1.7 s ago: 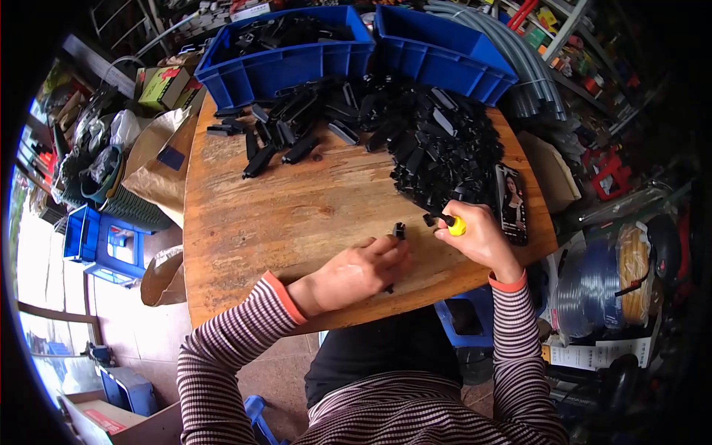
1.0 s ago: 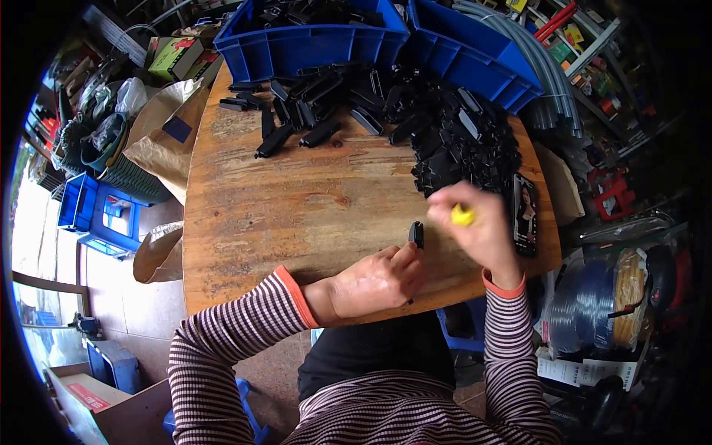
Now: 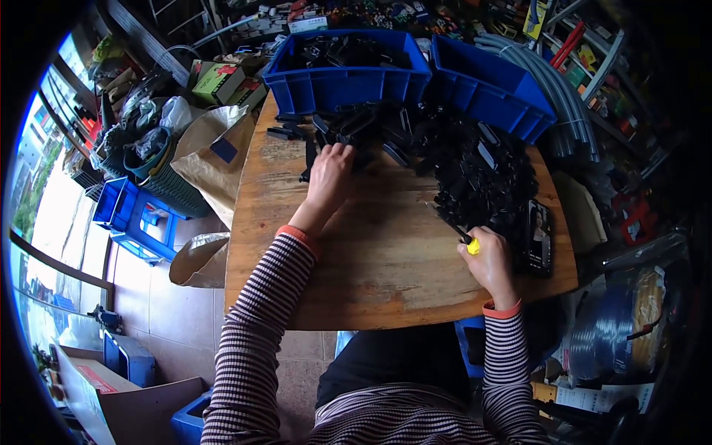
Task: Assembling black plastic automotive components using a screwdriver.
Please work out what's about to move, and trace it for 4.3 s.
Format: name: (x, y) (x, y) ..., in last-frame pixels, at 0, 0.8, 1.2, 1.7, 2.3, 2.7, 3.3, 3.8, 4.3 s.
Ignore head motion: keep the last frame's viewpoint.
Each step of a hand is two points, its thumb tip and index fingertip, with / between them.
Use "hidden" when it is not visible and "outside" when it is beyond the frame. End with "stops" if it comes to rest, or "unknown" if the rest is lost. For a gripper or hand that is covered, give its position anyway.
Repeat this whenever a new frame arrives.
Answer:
yellow-handled screwdriver: (467, 240) (475, 231) (438, 246) (435, 255) (456, 204) (490, 201) (474, 229) (470, 237) (480, 238)
black plastic housing: (354, 162) (427, 256) (426, 254) (424, 251) (428, 253) (427, 260) (424, 261) hidden hidden
left hand: (346, 170)/(352, 154) (417, 281)/(433, 268) (420, 284)/(435, 268) (421, 286)/(433, 271) (418, 284)/(430, 270) (426, 297)/(434, 283) (419, 270)/(430, 260) (351, 49)/(353, 28) (378, 147)/(390, 133)
right hand: (463, 244)/(471, 238) (456, 232)/(463, 228) (441, 241)/(440, 234) (438, 249)/(435, 244) (418, 204)/(422, 203) (453, 193)/(458, 191) (464, 229)/(470, 223) (470, 240)/(475, 231) (478, 238)/(483, 232)

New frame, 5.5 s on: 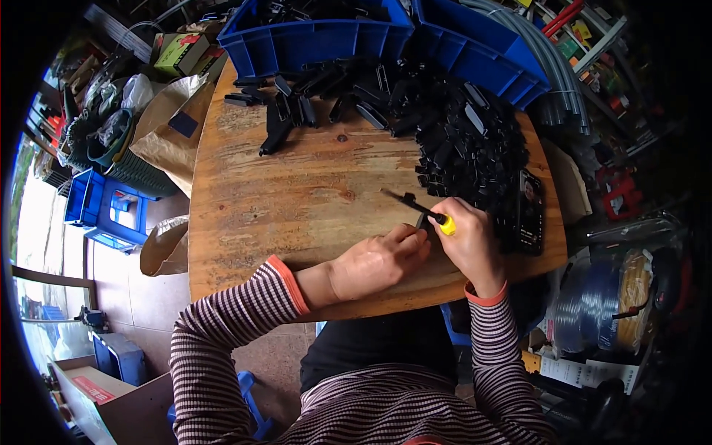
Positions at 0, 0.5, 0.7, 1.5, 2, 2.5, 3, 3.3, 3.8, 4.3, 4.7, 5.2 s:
yellow-handled screwdriver: (438, 218) (439, 231) (535, 197) (454, 210) (462, 226) (466, 230) (424, 234) (501, 196) (482, 219) (469, 224) (475, 241) (450, 220)
black plastic housing: hidden hidden hidden hidden (395, 223) (421, 249) (425, 263) (425, 251) (423, 251) hidden hidden hidden
black plastic housing: hidden hidden hidden hidden hidden hidden hidden hidden hidden (365, 105) (387, 194) (404, 241)
left hand: (399, 263)/(427, 244) (407, 275)/(430, 254) (406, 279)/(431, 256) (333, 114)/(332, 102) (376, 244)/(388, 231) (403, 278)/(425, 257) (408, 280)/(422, 267) (405, 280)/(420, 267) (410, 259)/(436, 248) (359, 116)/(372, 108) (385, 198)/(379, 184) (386, 267)/(401, 247)
right hand: (438, 219)/(440, 211) (440, 232)/(439, 220) (462, 181)/(469, 174) (448, 216)/(456, 207) (451, 227)/(462, 221) (452, 230)/(460, 223) (440, 229)/(436, 220) (446, 199)/(454, 194) (471, 214)/(477, 208) (459, 228)/(470, 219) (462, 239)/(469, 234) (436, 217)/(442, 212)

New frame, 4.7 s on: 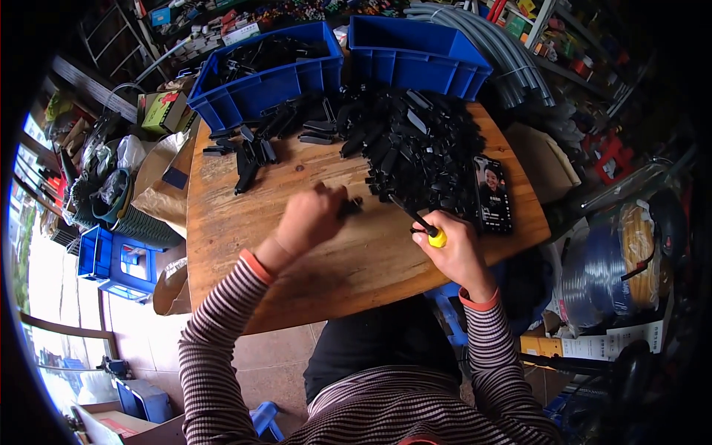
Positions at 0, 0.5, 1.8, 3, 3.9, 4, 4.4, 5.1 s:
yellow-handled screwdriver: (432, 233) (401, 218) (437, 225) (433, 235) (397, 219) (386, 219) (381, 223) (432, 203)
black plastic housing: (347, 208) (362, 245) (369, 249) hidden hidden hidden hidden hidden
black plastic housing: (246, 178) (246, 178) (246, 178) (242, 177) (364, 232) (366, 232) (364, 236) (365, 245)
left hand: (346, 211)/(339, 201) (352, 271)/(360, 251) (346, 257)/(375, 233) (248, 184)/(246, 177) (359, 267)/(377, 247) (362, 268)/(378, 249) (364, 268)/(368, 257) (357, 251)/(377, 236)
right hand: (418, 233)/(424, 226) (388, 218)/(391, 212) (433, 225)/(438, 216) (427, 239)/(436, 227) (385, 218)/(390, 210) (377, 218)/(379, 210) (384, 230)/(378, 221) (422, 200)/(427, 193)

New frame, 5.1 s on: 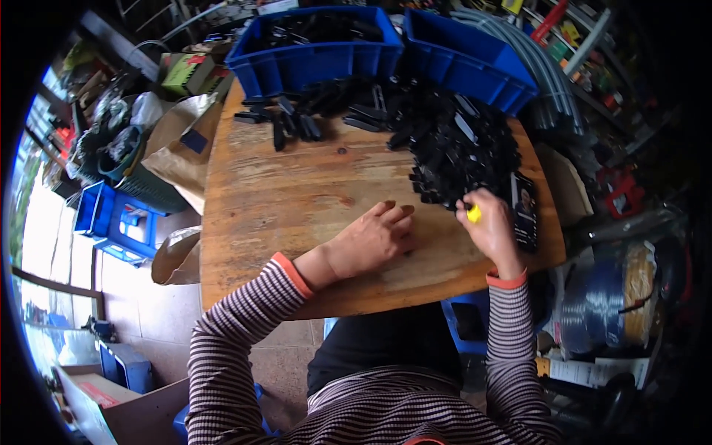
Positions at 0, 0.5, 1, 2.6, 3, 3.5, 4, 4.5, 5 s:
yellow-handled screwdriver: (472, 210) (458, 210) (462, 229) (437, 184) (445, 195) (431, 194) (449, 220) (458, 231) (461, 220)
black plastic housing: (278, 135) (282, 128) hidden (413, 231) (391, 219) hidden hidden hidden hidden
black plastic housing: hidden hidden (282, 133) (282, 133) (282, 133) (272, 132) (417, 243) stops
left hand: (392, 246)/(415, 234) (311, 138)/(316, 128) (361, 200)/(370, 192) (400, 274)/(415, 260) (380, 222)/(395, 206) (299, 144)/(299, 132) (389, 273)/(401, 256) (394, 250)/(408, 224) (400, 270)/(422, 244)
right hand: (463, 206)/(469, 200) (457, 212)/(459, 202) (457, 228)/(462, 221) (424, 177)/(427, 178) (436, 191)/(442, 183) (426, 200)/(434, 192) (438, 222)/(449, 217) (449, 232)/(460, 227) (443, 219)/(452, 212)

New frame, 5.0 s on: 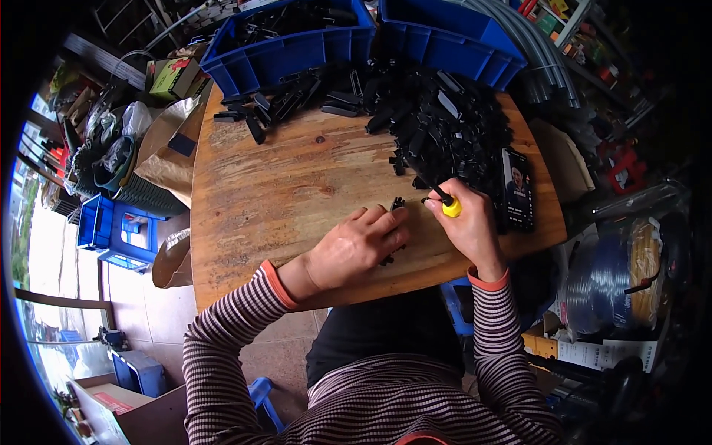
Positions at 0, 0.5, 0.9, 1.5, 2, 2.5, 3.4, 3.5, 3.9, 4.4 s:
yellow-handled screwdriver: (447, 201) (410, 208) (446, 157) (421, 188) (406, 201) (443, 174) (433, 218) (431, 215) (436, 207) (400, 190)
black plastic housing: (394, 228) (398, 220) (399, 217) (318, 153) hidden hidden hidden hidden hidden hidden
black plastic housing: hidden hidden hidden hidden hidden (303, 135) (350, 177) (356, 183) (381, 207) (389, 209)
left hand: (387, 257)/(407, 230) (398, 258)/(414, 240) (399, 259)/(413, 243) (333, 165)/(335, 154) outside (301, 148)/(296, 126) (383, 219)/(395, 211) (379, 214)/(392, 203) (389, 241)/(398, 228) (383, 254)/(395, 234)
right hand: (429, 201)/(438, 194) (409, 202)/(411, 196) (405, 156)/(412, 157) (415, 194)/(419, 183) (414, 203)/(413, 190) (426, 172)/(432, 163) (419, 213)/(427, 206) (419, 214)/(426, 207) (425, 205)/(432, 197) (399, 194)/(399, 185)

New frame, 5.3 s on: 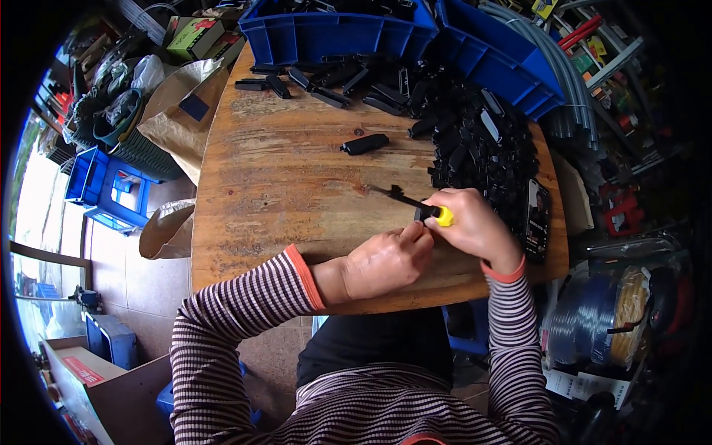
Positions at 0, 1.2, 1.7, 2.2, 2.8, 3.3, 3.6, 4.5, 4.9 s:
yellow-handled screwdriver: (434, 212) (460, 197) (434, 198) (464, 204) (459, 203) (457, 207) (465, 211) (443, 235) (478, 186)
black plastic housing: (419, 222) (403, 174) (368, 163) (376, 192) (401, 255) (411, 236) (414, 247) hidden hidden
black plastic housing: (365, 144) (365, 144) (387, 178) (395, 204) (419, 225) (428, 243) (429, 245) (434, 252) (436, 249)
left hand: (403, 265)/(418, 249) (394, 190)/(405, 170) (378, 172)/(372, 156) (384, 201)/(386, 179) (394, 248)/(419, 235) (409, 255)/(421, 238) (405, 259)/(421, 236) (421, 287)/(436, 271) (421, 286)/(441, 267)
right hand: (436, 207)/(436, 201) (452, 202)/(461, 190) (441, 202)/(443, 192) (456, 207)/(466, 198) (446, 204)/(457, 195) (446, 206)/(456, 198) (449, 209)/(456, 201) (446, 232)/(448, 223) (471, 175)/(472, 179)

